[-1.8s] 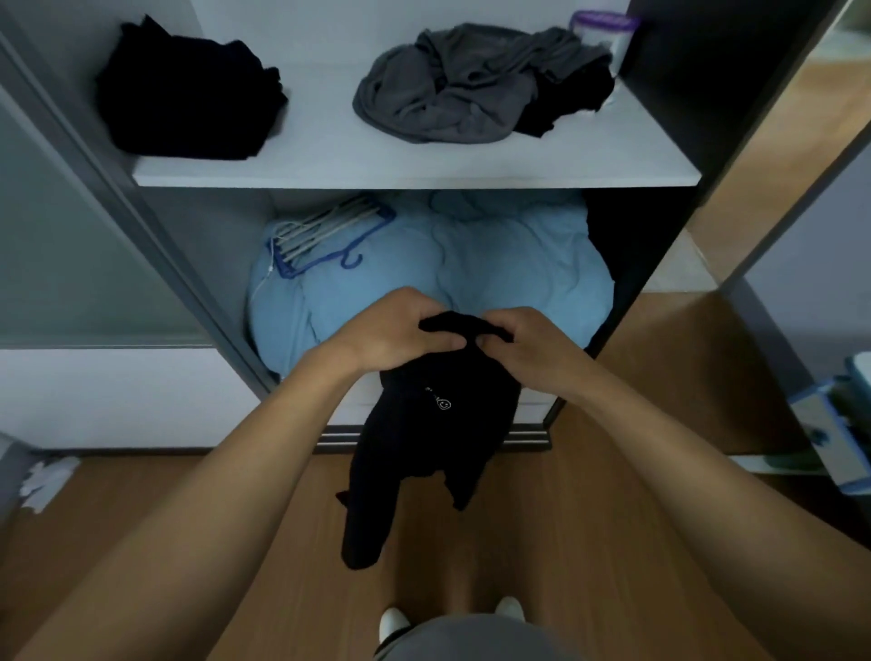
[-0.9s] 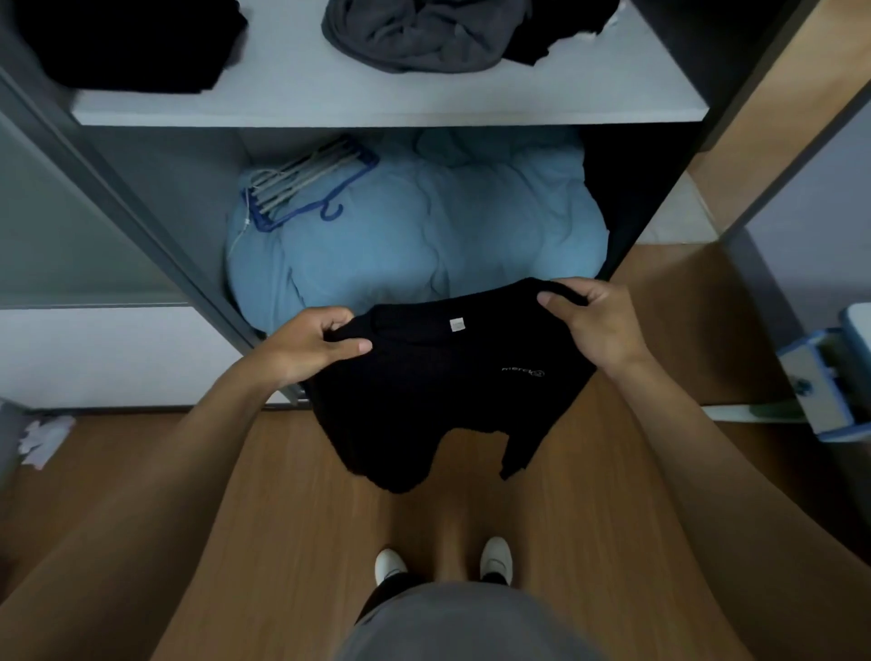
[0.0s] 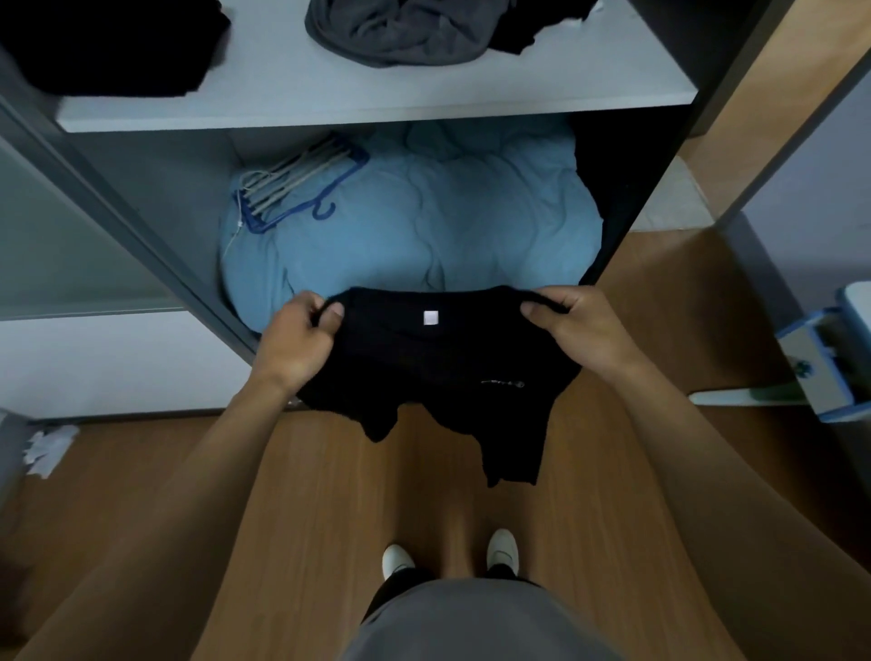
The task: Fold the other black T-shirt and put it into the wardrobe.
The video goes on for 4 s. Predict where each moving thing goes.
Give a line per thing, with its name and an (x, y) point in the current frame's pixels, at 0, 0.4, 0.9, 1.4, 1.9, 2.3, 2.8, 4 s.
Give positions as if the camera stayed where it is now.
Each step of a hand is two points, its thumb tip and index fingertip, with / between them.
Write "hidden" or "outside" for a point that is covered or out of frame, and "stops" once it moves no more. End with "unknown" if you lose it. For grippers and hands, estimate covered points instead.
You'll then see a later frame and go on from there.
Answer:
black T-shirt: (442, 361) (465, 386) (462, 395) (424, 353) (429, 396) (454, 428) (424, 391) (435, 409)
left hand: (338, 303)/(329, 321) (417, 337)/(406, 373) (446, 306)/(458, 329) (421, 287)/(413, 322) (391, 310)/(385, 300) (378, 344)/(390, 352) (361, 353)/(369, 359) (358, 380)/(360, 396)
right hand: (521, 306)/(510, 306) (536, 314)/(534, 334) (454, 312)/(458, 320) (477, 289)/(471, 271) (424, 288)/(408, 281) (410, 323)/(439, 331) (456, 329)/(484, 336) (466, 316)/(447, 332)

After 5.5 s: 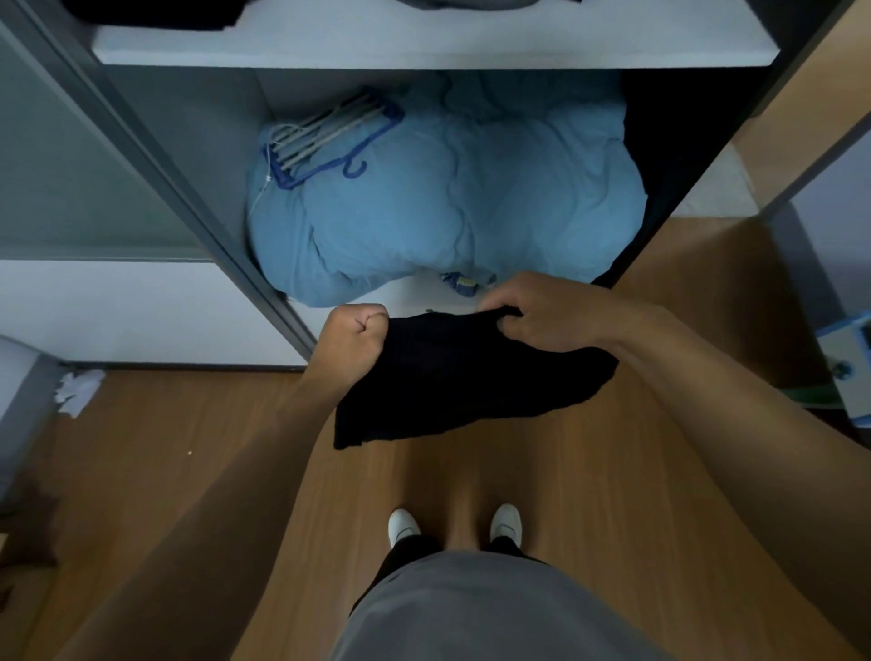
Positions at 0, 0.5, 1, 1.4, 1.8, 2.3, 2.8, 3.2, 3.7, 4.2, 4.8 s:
black T-shirt: (456, 372) (481, 387) (479, 395) (494, 384) (493, 379) (488, 397) (487, 378) (490, 368) (457, 372) (476, 391) (441, 373)
left hand: (373, 320)/(368, 340) (374, 316)/(371, 336) (434, 338)/(440, 321) (452, 385)/(461, 376) (467, 343)/(476, 348) (450, 322)/(448, 345) (440, 282)/(447, 295) (447, 277)/(478, 297) (416, 305)/(461, 332) (437, 320)/(452, 332) (397, 307)/(411, 316)
right hand: (500, 320)/(484, 343) (462, 360)/(475, 363) (449, 345)/(434, 350) (456, 340)/(452, 344) (580, 274)/(507, 304) (536, 357)/(529, 372) (545, 352)/(541, 363) (555, 320)/(530, 311) (471, 332)/(487, 321) (500, 341)/(489, 357) (558, 347)/(548, 353)

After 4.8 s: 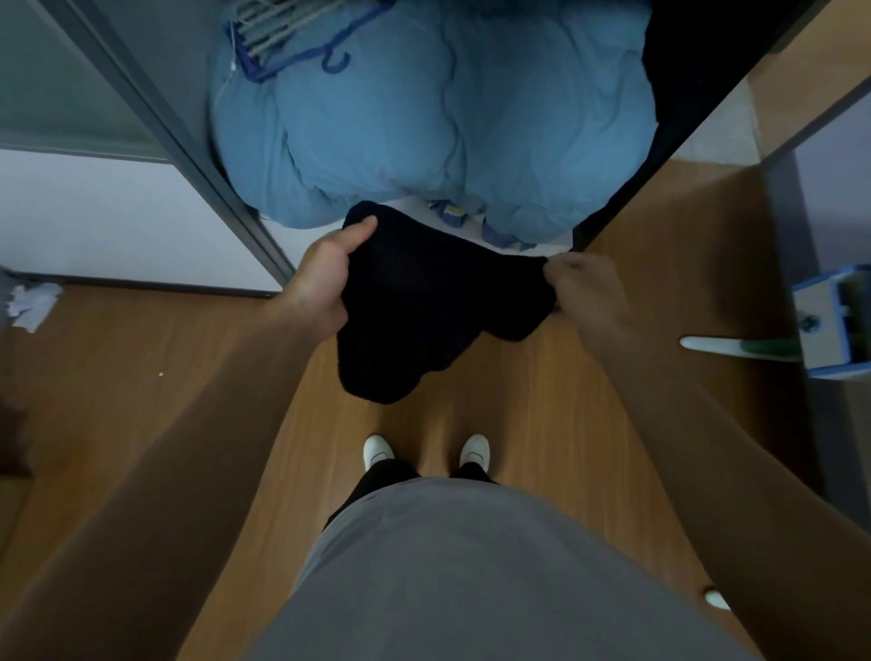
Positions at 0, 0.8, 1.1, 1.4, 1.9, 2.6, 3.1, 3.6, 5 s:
black T-shirt: (425, 296) (431, 326) (434, 330) (449, 325) (467, 306) (465, 312) (429, 326) (355, 271) outside
left hand: (379, 217)/(395, 230) (382, 276)/(370, 240) (389, 268)/(401, 262) (402, 333)/(412, 282) (389, 247)/(392, 240) (411, 265)/(421, 274) (377, 353)/(389, 322) (280, 253)/(295, 247) outside
right hand: (550, 276)/(540, 280) (496, 279)/(484, 256) (486, 319)/(514, 330) (493, 282)/(530, 309) (558, 241)/(538, 235) (528, 281)/(512, 274) (461, 287)/(453, 287) (430, 237)/(427, 264) outside

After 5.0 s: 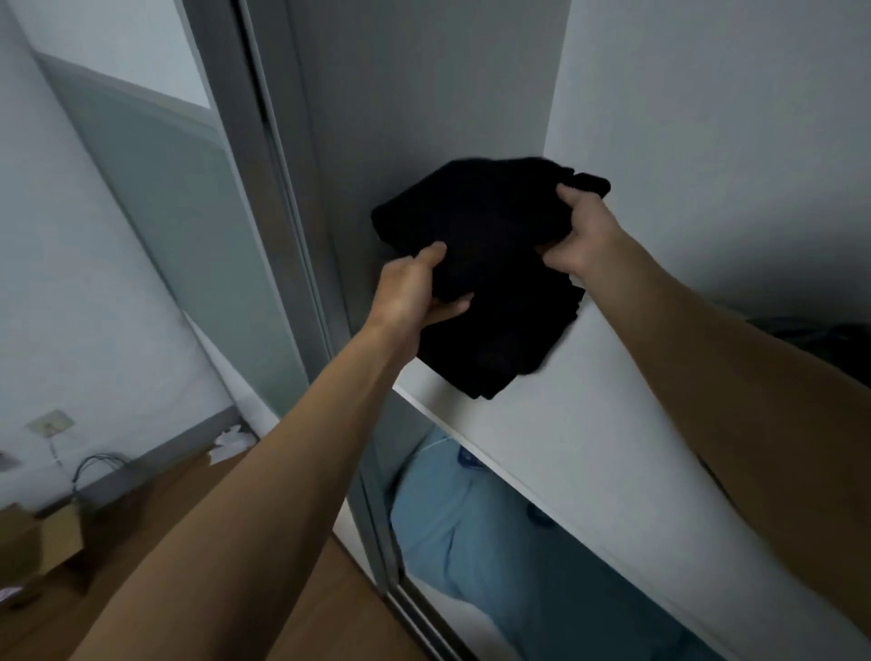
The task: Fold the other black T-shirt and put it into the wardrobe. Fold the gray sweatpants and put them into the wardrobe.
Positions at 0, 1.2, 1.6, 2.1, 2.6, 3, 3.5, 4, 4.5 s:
black T-shirt: (487, 225) (464, 285) (472, 272) (498, 286) stops
gray sweatpants: hidden (719, 425) (719, 425) outside outside outside outside outside outside
left hand: (443, 248)/(452, 258) (484, 263)/(472, 253) (532, 247)/(526, 238) (841, 460)/(810, 439) outside/(870, 450) outside outside outside outside
right hand: (548, 191)/(525, 197) (517, 234)/(515, 249) (598, 253)/(593, 243) outside outside outside outside outside outside

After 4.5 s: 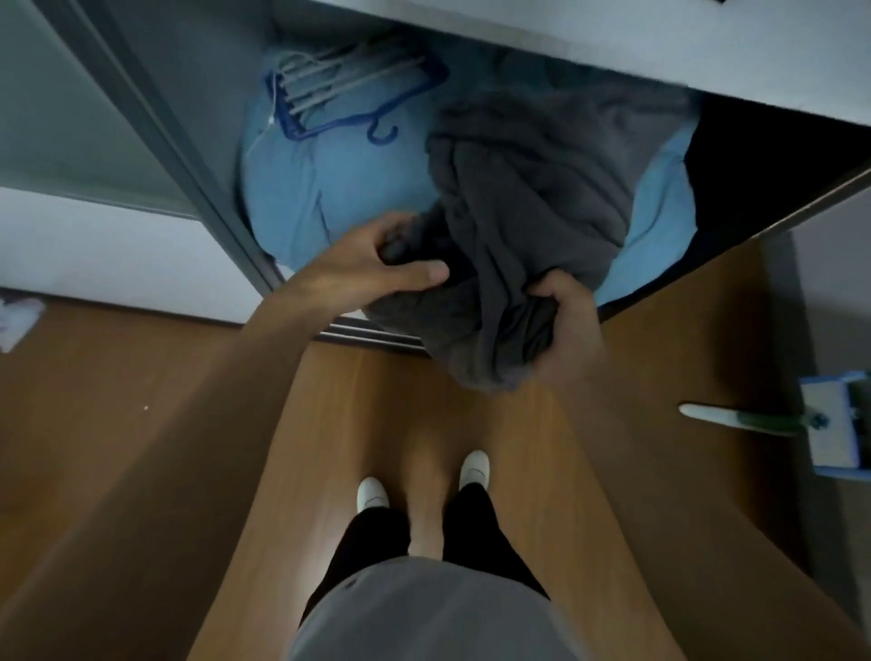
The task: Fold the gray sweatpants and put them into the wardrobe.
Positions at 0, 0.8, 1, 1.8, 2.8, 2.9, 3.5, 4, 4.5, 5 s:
gray sweatpants: (524, 225) (470, 360) (473, 345) (471, 371) (433, 396) (449, 403) (539, 418) (493, 415) (465, 427) (466, 416)
left hand: (446, 260)/(442, 227) (569, 237)/(563, 232) (583, 247)/(618, 256) (487, 264)/(560, 303) (300, 295)/(331, 292) (293, 337)/(322, 340) (511, 362)/(514, 372) (539, 380)/(554, 357) (459, 405)/(461, 384) (467, 422)/(467, 419)
right hand: (520, 286)/(501, 272) (556, 358)/(579, 314) (504, 390)/(512, 342) (533, 396)/(515, 388) (550, 361)/(573, 362) (554, 363)/(572, 363) (610, 390)/(593, 402) (582, 382)/(571, 346) (575, 374)/(544, 365) (558, 368)/(588, 368)

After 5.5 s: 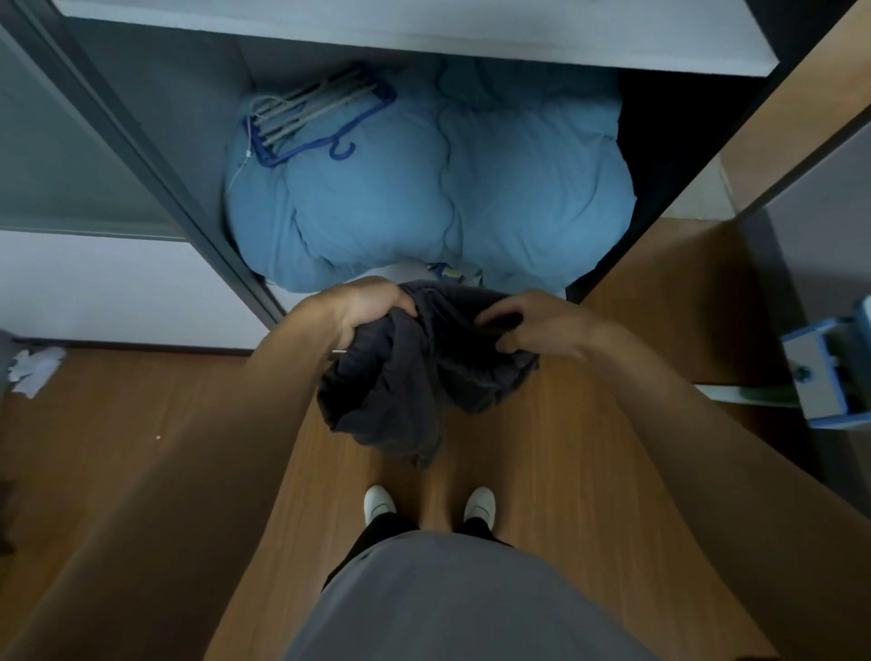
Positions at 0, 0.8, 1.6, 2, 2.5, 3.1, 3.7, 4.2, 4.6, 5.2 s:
gray sweatpants: (425, 361) (445, 332) (442, 320) (459, 311) (515, 290) (488, 294) (477, 356) (463, 354) (481, 335) (480, 366)
left hand: (413, 317)/(413, 325) (406, 285)/(416, 267) (392, 245)/(410, 247) (411, 277)/(399, 251) (479, 212)/(483, 198) (446, 233)/(473, 242) (440, 296)/(450, 292) (417, 301)/(430, 320) (423, 266)/(447, 274) (410, 301)/(427, 297)
right hand: (501, 345)/(475, 323) (477, 325)/(471, 306) (500, 294)/(498, 289) (518, 278)/(524, 204) (589, 216)/(578, 202) (603, 204)/(555, 211) (556, 271)/(534, 283) (531, 293)/(514, 292) (588, 268)/(534, 284) (552, 292)/(527, 298)

